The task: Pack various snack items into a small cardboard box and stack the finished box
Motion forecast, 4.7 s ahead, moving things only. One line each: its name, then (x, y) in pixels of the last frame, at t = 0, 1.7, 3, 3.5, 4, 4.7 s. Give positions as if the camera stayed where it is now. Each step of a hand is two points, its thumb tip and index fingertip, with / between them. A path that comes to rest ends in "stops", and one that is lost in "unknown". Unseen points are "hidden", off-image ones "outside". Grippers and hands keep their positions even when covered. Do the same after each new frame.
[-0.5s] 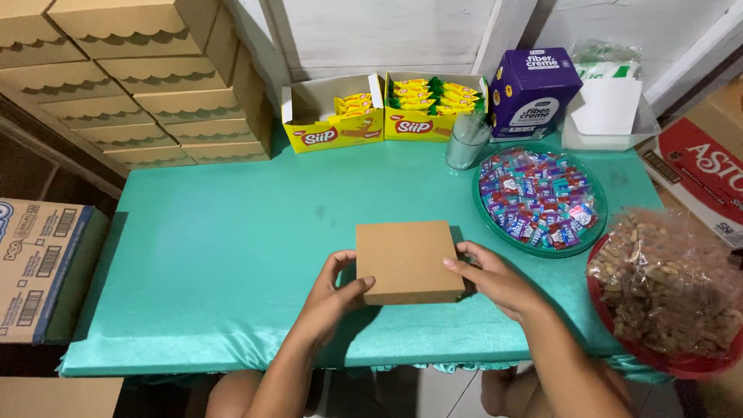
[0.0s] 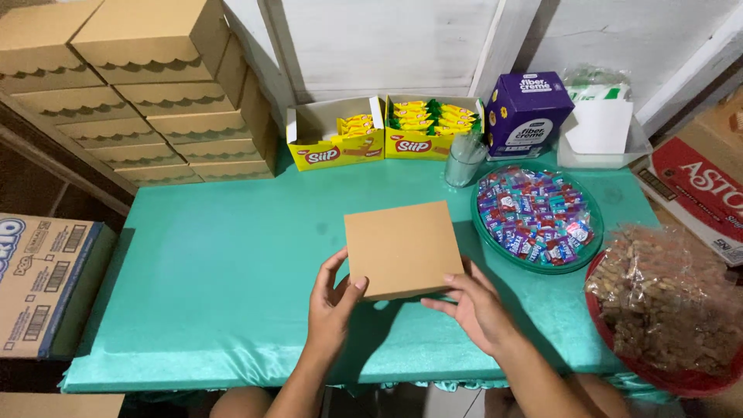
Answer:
small brown cardboard box: (403, 250) (180, 193) (168, 198) (161, 200) (167, 202) (167, 202)
right hand: (447, 277)/(443, 249) (173, 203)/(206, 198) (158, 209)/(198, 199) (150, 213)/(187, 200) (282, 248)/(283, 234) (413, 294)/(410, 288)

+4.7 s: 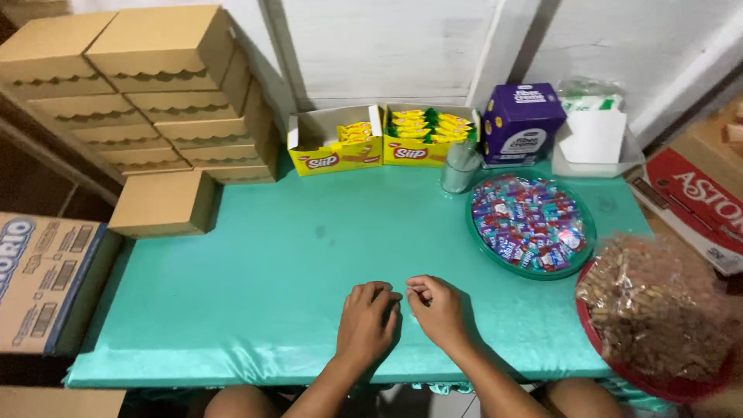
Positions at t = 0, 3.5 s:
left hand: (395, 306)/(398, 297) (362, 286)/(366, 282)
right hand: (408, 292)/(406, 286) (589, 299)/(638, 249)

